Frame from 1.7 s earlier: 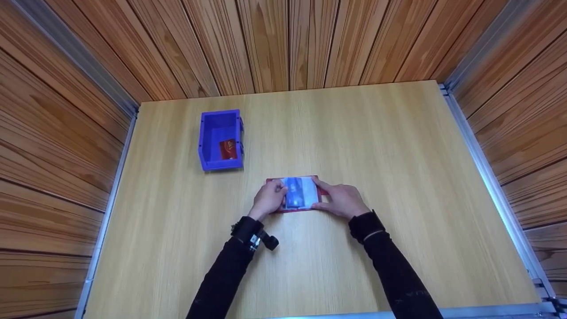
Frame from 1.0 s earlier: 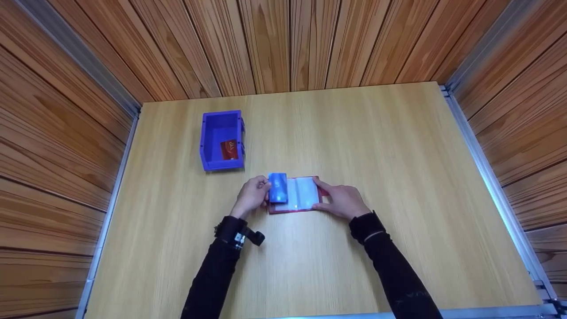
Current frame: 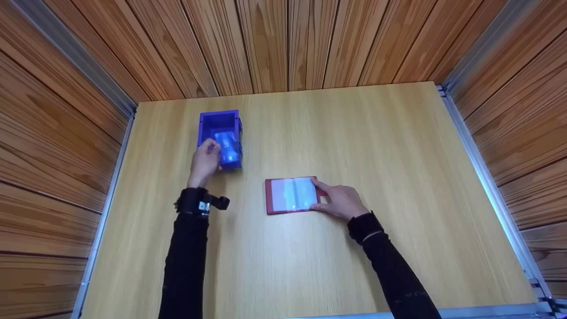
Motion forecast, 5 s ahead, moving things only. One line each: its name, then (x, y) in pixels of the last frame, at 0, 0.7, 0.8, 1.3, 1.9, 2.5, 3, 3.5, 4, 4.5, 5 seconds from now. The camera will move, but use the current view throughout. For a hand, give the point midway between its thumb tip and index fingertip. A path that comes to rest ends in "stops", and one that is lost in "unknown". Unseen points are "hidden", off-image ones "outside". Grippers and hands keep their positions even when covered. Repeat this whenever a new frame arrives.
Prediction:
left hand: (225, 148) (216, 142) (219, 143) (222, 149) (220, 152) (221, 152) (221, 151) (221, 152) (222, 153) (222, 140) (271, 166)

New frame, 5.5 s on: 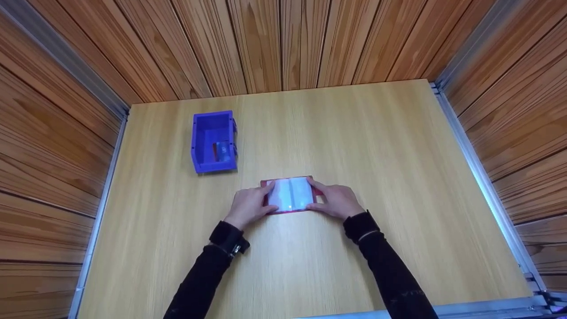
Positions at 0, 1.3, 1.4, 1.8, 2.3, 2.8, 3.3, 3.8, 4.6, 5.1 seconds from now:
right hand: (312, 194) (304, 189) (302, 189) (293, 192) (293, 198) (303, 195) (311, 195) stops

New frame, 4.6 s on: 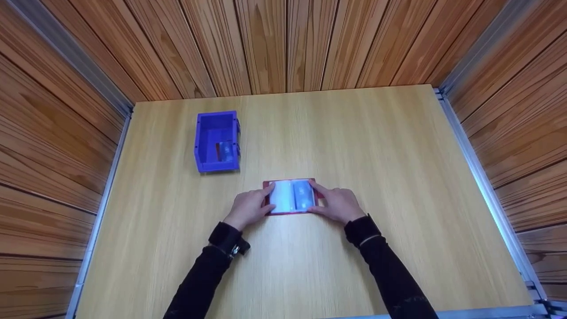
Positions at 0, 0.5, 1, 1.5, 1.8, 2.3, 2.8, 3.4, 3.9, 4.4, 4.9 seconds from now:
blue card: (303, 195) (303, 195) (303, 195) (303, 195) (303, 195) (302, 195) (301, 196) (298, 195) (295, 195) (292, 195) (284, 193)
left hand: (279, 195) (290, 197) (296, 195) (297, 196) (297, 197) (300, 198) (298, 198) (294, 198) (291, 198) (287, 197) (280, 197)

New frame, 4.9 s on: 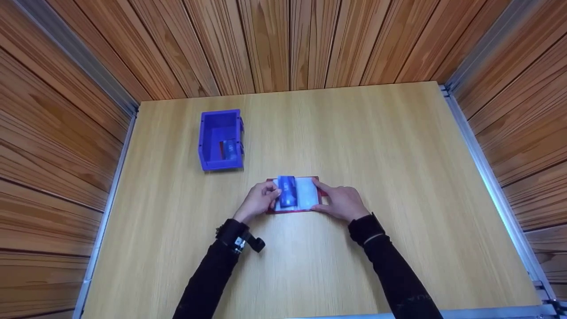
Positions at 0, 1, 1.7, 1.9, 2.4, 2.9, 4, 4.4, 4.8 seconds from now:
blue card: (287, 191) (266, 174) (227, 145) (220, 144) (218, 143) (222, 147) (225, 152) stops
left hand: (283, 195) (262, 178) (226, 153) (220, 151) (219, 148) (223, 151) (222, 159) (221, 160) (223, 149)

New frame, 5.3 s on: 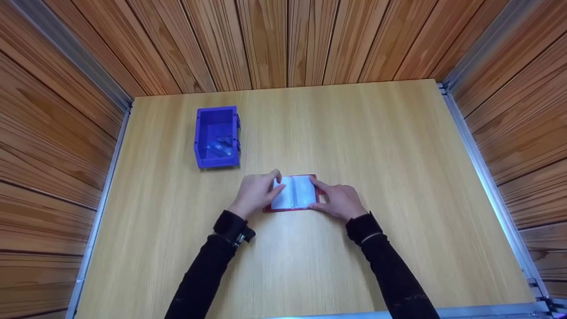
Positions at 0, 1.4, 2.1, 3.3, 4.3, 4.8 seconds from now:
left hand: (284, 183) (289, 193) (288, 190) (305, 201) (297, 197) (284, 189)

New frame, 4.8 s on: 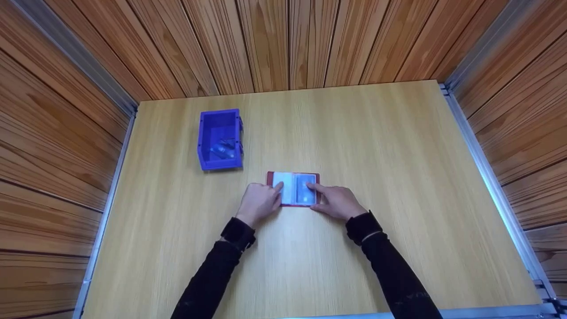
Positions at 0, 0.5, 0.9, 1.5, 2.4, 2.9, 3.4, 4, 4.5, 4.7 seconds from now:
left hand: (286, 190) (284, 192) (284, 196) (284, 194) (297, 188) stops

